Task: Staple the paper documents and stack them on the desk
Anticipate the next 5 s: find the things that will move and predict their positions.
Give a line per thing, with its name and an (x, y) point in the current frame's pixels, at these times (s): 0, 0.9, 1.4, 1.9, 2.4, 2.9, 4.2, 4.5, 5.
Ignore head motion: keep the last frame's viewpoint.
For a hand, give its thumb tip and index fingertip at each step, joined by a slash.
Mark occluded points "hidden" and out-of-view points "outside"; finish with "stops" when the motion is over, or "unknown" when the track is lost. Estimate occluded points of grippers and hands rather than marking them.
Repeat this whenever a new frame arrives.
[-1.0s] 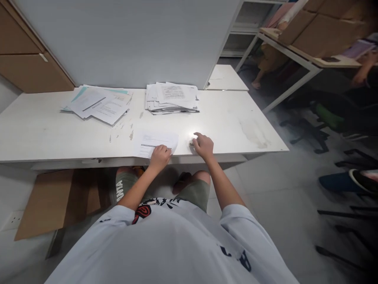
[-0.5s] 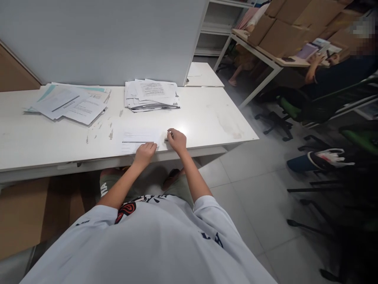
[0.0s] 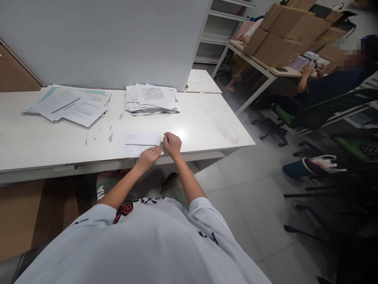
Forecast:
white document with dark stripe: (144, 144) (140, 146) (103, 101) (154, 94) (156, 97) stops
white document with dark stripe: (59, 104) (59, 104) (59, 104) (59, 104) (59, 104) (47, 117) (55, 102) (85, 101) (150, 144)
left hand: (158, 154)/(164, 149) (150, 159)/(157, 147) (117, 114)/(104, 97) (165, 100)/(160, 85) (75, 121)/(64, 118) (75, 127)/(54, 119) (85, 107)/(77, 101) (88, 113)/(88, 109) (148, 158)/(157, 151)
right hand: (166, 135)/(164, 136) (164, 138)/(162, 132) (163, 139)/(161, 139) (164, 141)/(162, 141) (165, 142)/(163, 143) (165, 143)/(163, 144) (163, 140)/(163, 144) (164, 140)/(164, 144) (166, 135)/(166, 138)

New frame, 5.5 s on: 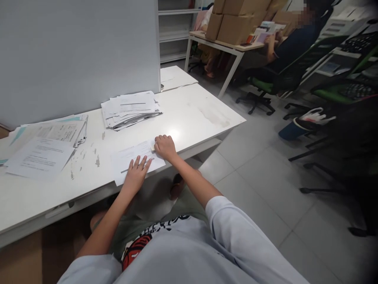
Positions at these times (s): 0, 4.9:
cream stapler: (156, 146) (163, 151)
white document with dark stripe: (137, 161) (142, 104)

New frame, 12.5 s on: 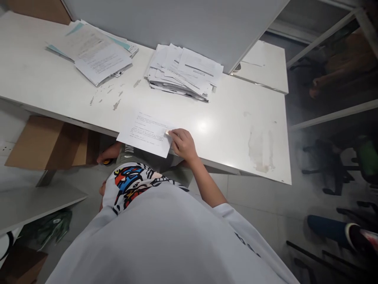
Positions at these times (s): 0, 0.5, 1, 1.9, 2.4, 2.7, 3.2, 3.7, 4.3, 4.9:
white printed text document: (146, 133) (146, 133) (146, 133) (123, 139) (174, 59) (183, 70) (180, 68) stops
white printed letter sheets: (103, 62) (103, 62) (103, 62) (103, 62) (103, 62) (103, 62) (104, 66) (103, 76) (139, 147) (118, 104)
right hand: (172, 140)/(165, 133) (172, 138)/(167, 136) (170, 139)/(167, 138) (138, 151)/(140, 153) (178, 81)/(175, 81) (194, 83)/(201, 80) (95, 86)/(95, 72) (96, 92)/(93, 87) (141, 172)/(130, 165) (139, 112)/(138, 103)

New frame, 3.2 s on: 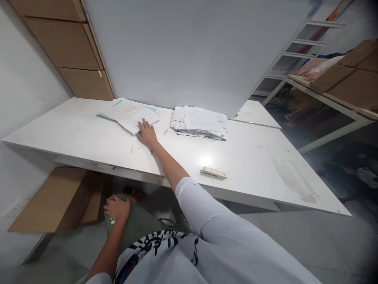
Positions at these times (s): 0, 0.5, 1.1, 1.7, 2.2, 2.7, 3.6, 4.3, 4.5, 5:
white printed letter sheets: (138, 120) (140, 127) (173, 185) (151, 146) (150, 146) (153, 149) (151, 145) (153, 141) (154, 142) (159, 144)
left hand: (126, 196)/(112, 195) (126, 194)/(116, 192) (172, 193)/(170, 183) (141, 147)/(138, 144) (138, 152)/(133, 151) unknown
right hand: (137, 134)/(139, 124) (144, 138)/(141, 135) (192, 213)/(181, 204) (180, 150)/(178, 143) (180, 153)/(176, 149) (182, 152)/(181, 148) (183, 152)/(183, 149) (183, 152)/(183, 145) stops

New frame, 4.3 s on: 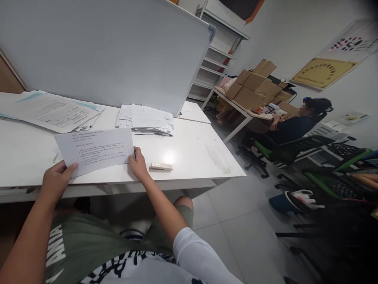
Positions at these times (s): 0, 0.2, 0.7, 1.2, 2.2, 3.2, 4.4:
white printed letter sheets: (97, 150) (98, 151) (103, 155) (102, 166) (136, 175) (136, 175) (118, 170)
left hand: (77, 166)/(76, 162) (79, 166)/(79, 163) (87, 166)/(85, 161) (84, 168)/(80, 155) (108, 177)/(111, 168) (115, 179)/(119, 169) (93, 178)/(96, 164)
right hand: (130, 156)/(130, 149) (131, 157)/(130, 149) (132, 158)/(132, 147) (132, 170)/(132, 158) (160, 187)/(162, 168) (161, 184)/(160, 167) (159, 181)/(162, 165)

